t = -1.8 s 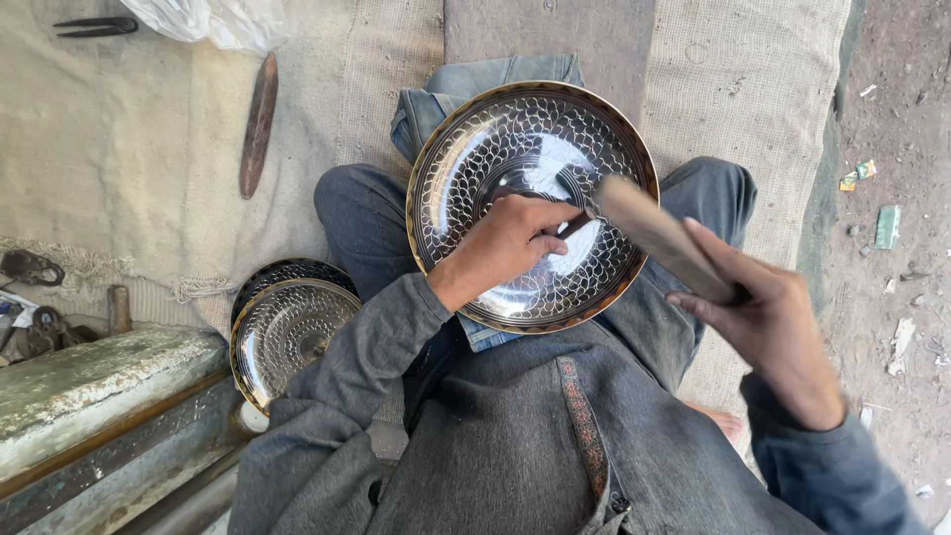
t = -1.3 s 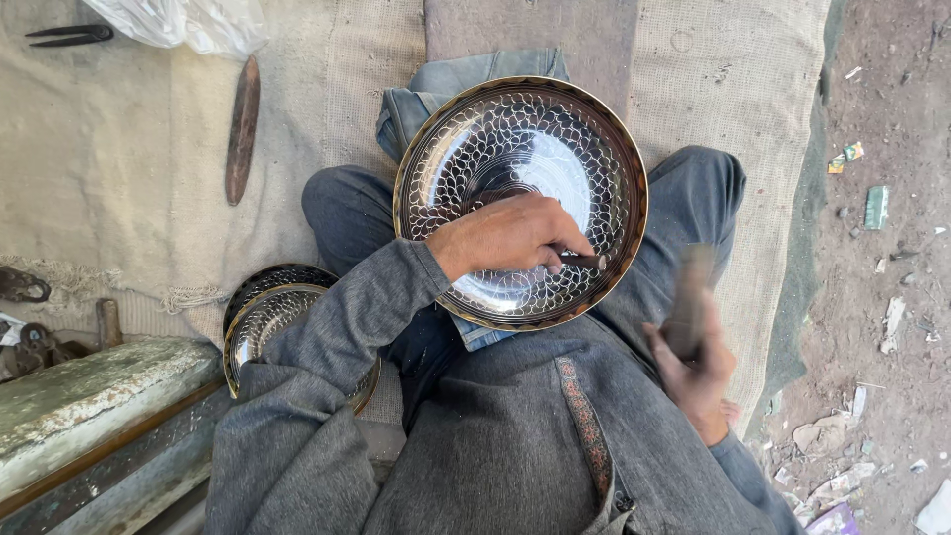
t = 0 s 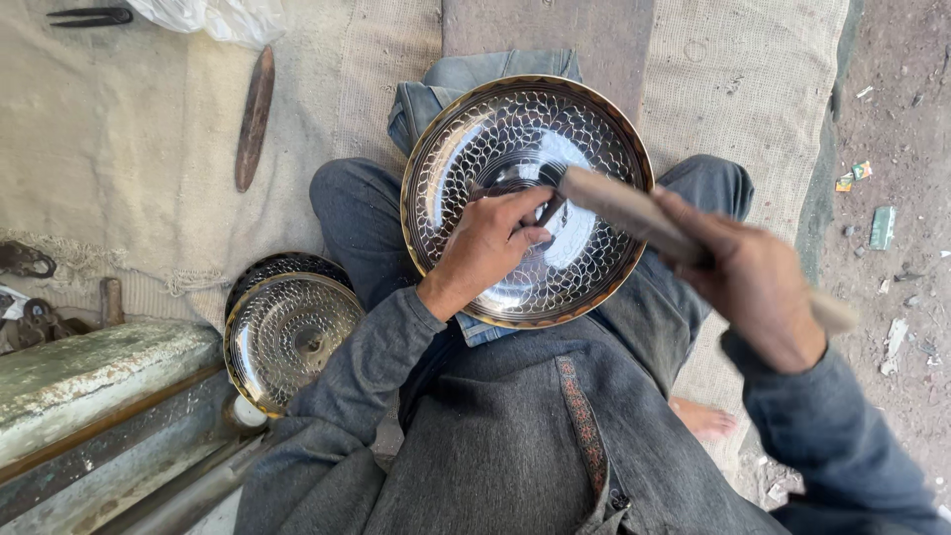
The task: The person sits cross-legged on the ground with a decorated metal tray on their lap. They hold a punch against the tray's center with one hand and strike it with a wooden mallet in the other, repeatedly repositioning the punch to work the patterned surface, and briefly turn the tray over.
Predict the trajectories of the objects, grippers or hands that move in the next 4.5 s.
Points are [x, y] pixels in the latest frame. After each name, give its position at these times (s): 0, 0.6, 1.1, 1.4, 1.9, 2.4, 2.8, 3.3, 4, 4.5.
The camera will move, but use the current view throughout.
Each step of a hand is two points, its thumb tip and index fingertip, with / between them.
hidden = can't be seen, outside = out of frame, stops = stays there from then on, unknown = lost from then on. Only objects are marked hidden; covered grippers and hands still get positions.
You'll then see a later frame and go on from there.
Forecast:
small metal punch: [548, 210] [491, 225] [433, 189] [443, 132] [461, 228] [597, 213] [607, 217] [563, 184] [550, 189] [555, 185]
long wooden mallet stick: [691, 245] [700, 169] [653, 198] [650, 259] [705, 161] [717, 279] [714, 281] [720, 170] [693, 151] [720, 148]
left hand: [551, 235]/[558, 197] [520, 233]/[496, 230] [463, 196]/[436, 189] [466, 143]/[444, 121] [482, 238]/[467, 213] [589, 230]/[625, 196] [592, 232]/[628, 208] [571, 210]/[574, 173] [563, 206]/[551, 167] [569, 209]/[559, 172]
right hand: [662, 265]/[657, 198] [600, 192]/[547, 157] [626, 250]/[608, 153] [618, 294]/[644, 229] [657, 194]/[699, 152] [681, 294]/[744, 251] [684, 302]/[738, 255] [692, 217]/[717, 121] [658, 191]/[635, 90] [695, 198]/[725, 88]

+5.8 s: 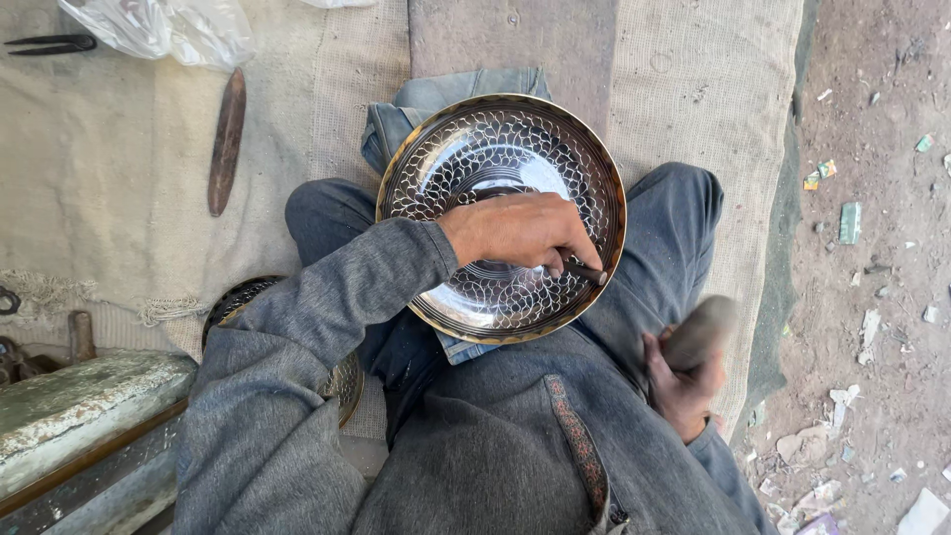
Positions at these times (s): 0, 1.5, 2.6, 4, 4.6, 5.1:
small metal punch: [584, 270] [505, 208] [568, 225] [517, 197] [492, 215] [514, 209]
long wooden mallet stick: [694, 342] [647, 166] [651, 272] [647, 167] [659, 164] [684, 187]
left hand: [565, 278]/[605, 269] [524, 221]/[503, 190] [559, 250]/[588, 226] [528, 218]/[520, 177] [513, 225]/[491, 202] [528, 227]/[518, 191]
right hand: [653, 331]/[695, 311] [649, 212]/[628, 124] [640, 319]/[667, 259] [643, 209]/[638, 111] [603, 196]/[560, 130] [657, 231]/[646, 145]

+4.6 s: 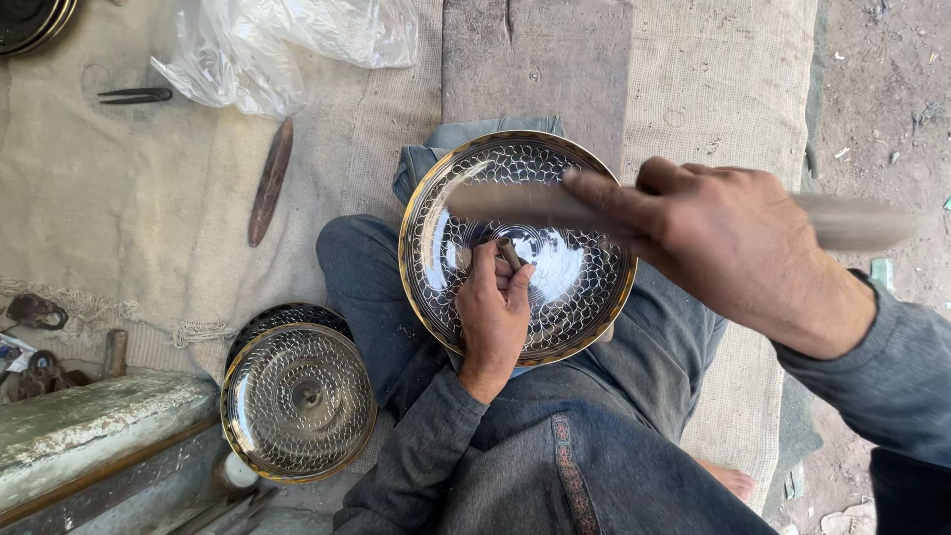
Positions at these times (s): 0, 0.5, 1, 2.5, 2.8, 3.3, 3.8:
small metal punch: [511, 257] [533, 252] [575, 278] [543, 251] [514, 253] [521, 258] [561, 276]
long wooden mallet stick: [669, 213] [695, 235] [712, 336] [685, 252] [693, 246] [691, 252] [678, 327]
left hand: [531, 267]/[510, 245] [545, 270]/[537, 236] [568, 295]/[598, 268] [545, 274]/[549, 237] [531, 270]/[517, 246] [533, 276]/[522, 247] [555, 295]/[580, 262]
right hand: [616, 240]/[575, 180] [670, 276]/[658, 196] [670, 361]/[711, 314] [660, 288]/[684, 209] [650, 270]/[607, 210] [663, 282]/[626, 219] [652, 364]/[695, 298]

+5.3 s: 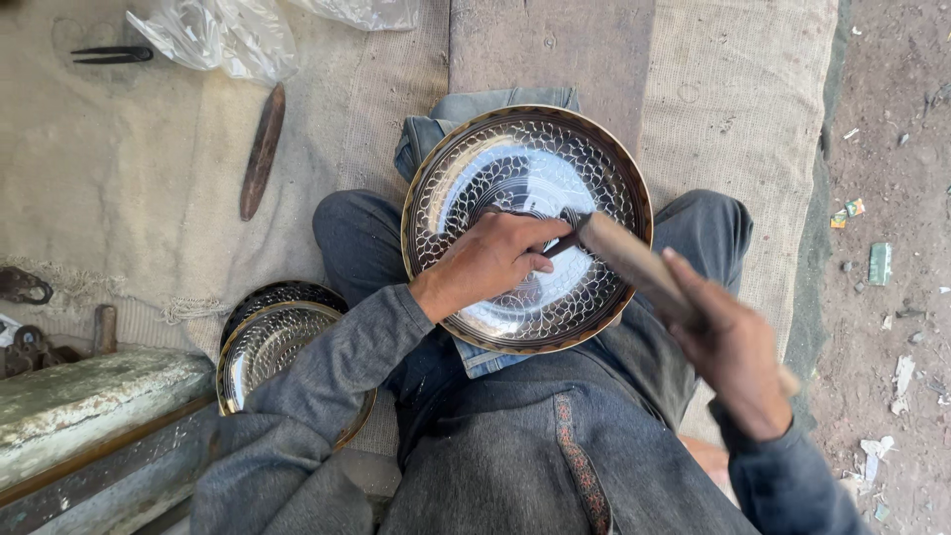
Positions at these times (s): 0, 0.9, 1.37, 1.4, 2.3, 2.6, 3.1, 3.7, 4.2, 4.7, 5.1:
small metal punch: [562, 244] [505, 241] [457, 245] [459, 251] [546, 231] [566, 235] [595, 265] [583, 243] [577, 237] [532, 227] [511, 236]
long wooden mallet stick: [669, 294] [706, 230] [636, 249] [637, 236] [718, 243] [718, 258] [679, 325] [692, 302] [693, 278] [676, 204] [688, 205]
left hand: [551, 263]/[570, 234] [522, 256]/[507, 228] [481, 252]/[460, 232] [483, 259]/[462, 239] [558, 252]/[550, 212] [566, 261]/[576, 217] [575, 286]/[613, 258] [573, 264]/[602, 231] [567, 260]/[590, 228] [544, 247]/[535, 211] [531, 250]/[510, 225]
right hand: [664, 326]/[674, 262] [655, 261]/[616, 200] [629, 285]/[654, 217] [633, 278]/[658, 213] [677, 269]/[656, 208] [688, 290]/[711, 203] [656, 358]/[680, 313] [665, 330]/[714, 272] [668, 307]/[696, 239] [663, 243]/[652, 153] [636, 240]/[599, 161]

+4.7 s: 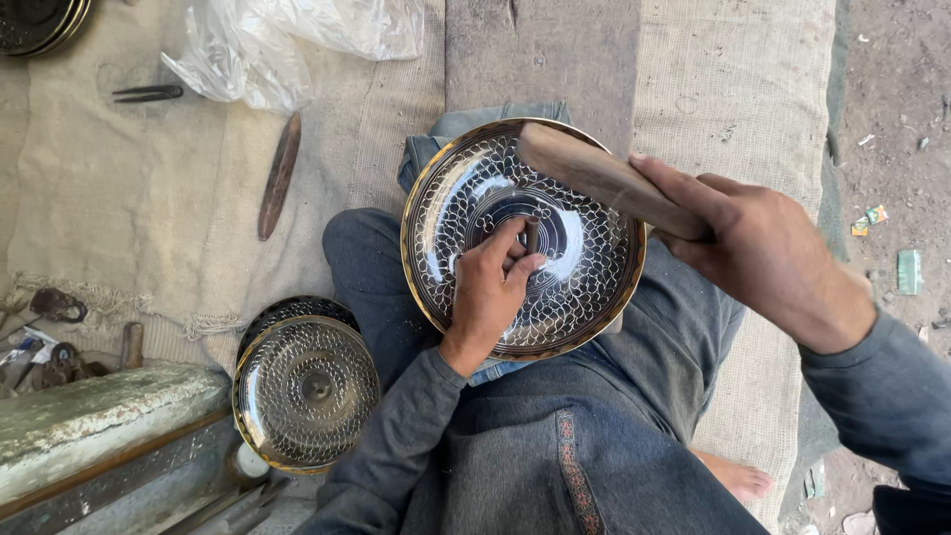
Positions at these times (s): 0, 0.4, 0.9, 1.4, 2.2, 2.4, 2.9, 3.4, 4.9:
small metal punch: [530, 238] [510, 248] [543, 246] [580, 281] [578, 269] [578, 270] [551, 254] [508, 248] [514, 219]
long wooden mallet stick: [661, 208] [674, 209] [696, 242] [670, 349] [694, 336] [714, 328] [679, 293] [690, 215] [699, 259]
left hand: [543, 257]/[533, 223] [530, 261]/[509, 236] [553, 268]/[553, 225] [562, 300]/[595, 272] [561, 288]/[593, 266] [562, 285]/[591, 262] [553, 274]/[564, 239] [524, 264]/[511, 238] [528, 240]/[520, 205]
right hand: [653, 247]/[634, 160] [626, 245]/[587, 170] [671, 279]/[680, 181] [658, 389]/[692, 326] [655, 363]/[714, 311] [670, 340]/[710, 313] [668, 317]/[661, 253] [631, 254]/[593, 190] [662, 280]/[681, 266]

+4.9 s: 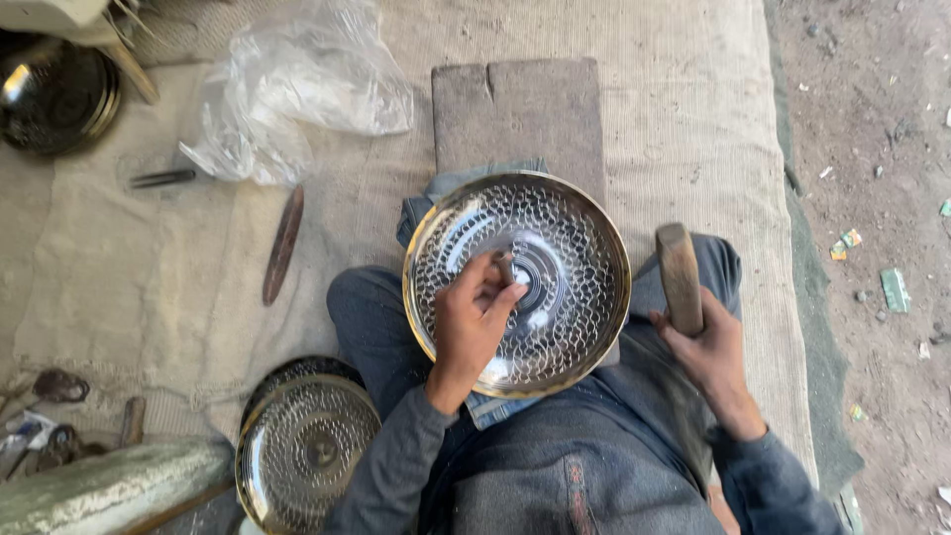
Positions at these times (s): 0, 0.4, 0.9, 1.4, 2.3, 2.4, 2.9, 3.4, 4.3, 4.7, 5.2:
small metal punch: [505, 269] [538, 279] [539, 285] [573, 306] [569, 298] [563, 295] [519, 285] [503, 297] [568, 323] [570, 345] [565, 317]
long wooden mallet stick: [682, 294] [673, 251] [664, 249] [689, 347] [698, 334] [676, 332] [647, 248] [671, 261] [676, 395] [665, 411] [659, 377]
left hand: [520, 288]/[509, 256] [548, 300]/[541, 263] [548, 306]/[543, 271] [567, 326]/[590, 295] [562, 318]/[582, 289] [556, 316]/[576, 284] [533, 302]/[521, 272] [523, 307]/[503, 288] [556, 339]/[582, 313] [554, 356]/[589, 342] [553, 334]/[578, 306]
right hand: [651, 317]/[666, 302] [658, 283]/[670, 209] [654, 288]/[653, 204] [674, 385]/[695, 320] [669, 364]/[707, 309] [664, 368]/[677, 305] [648, 285]/[618, 209] [642, 277]/[581, 238] [662, 430]/[680, 365] [661, 445]/[679, 388] [655, 417]/[670, 358]

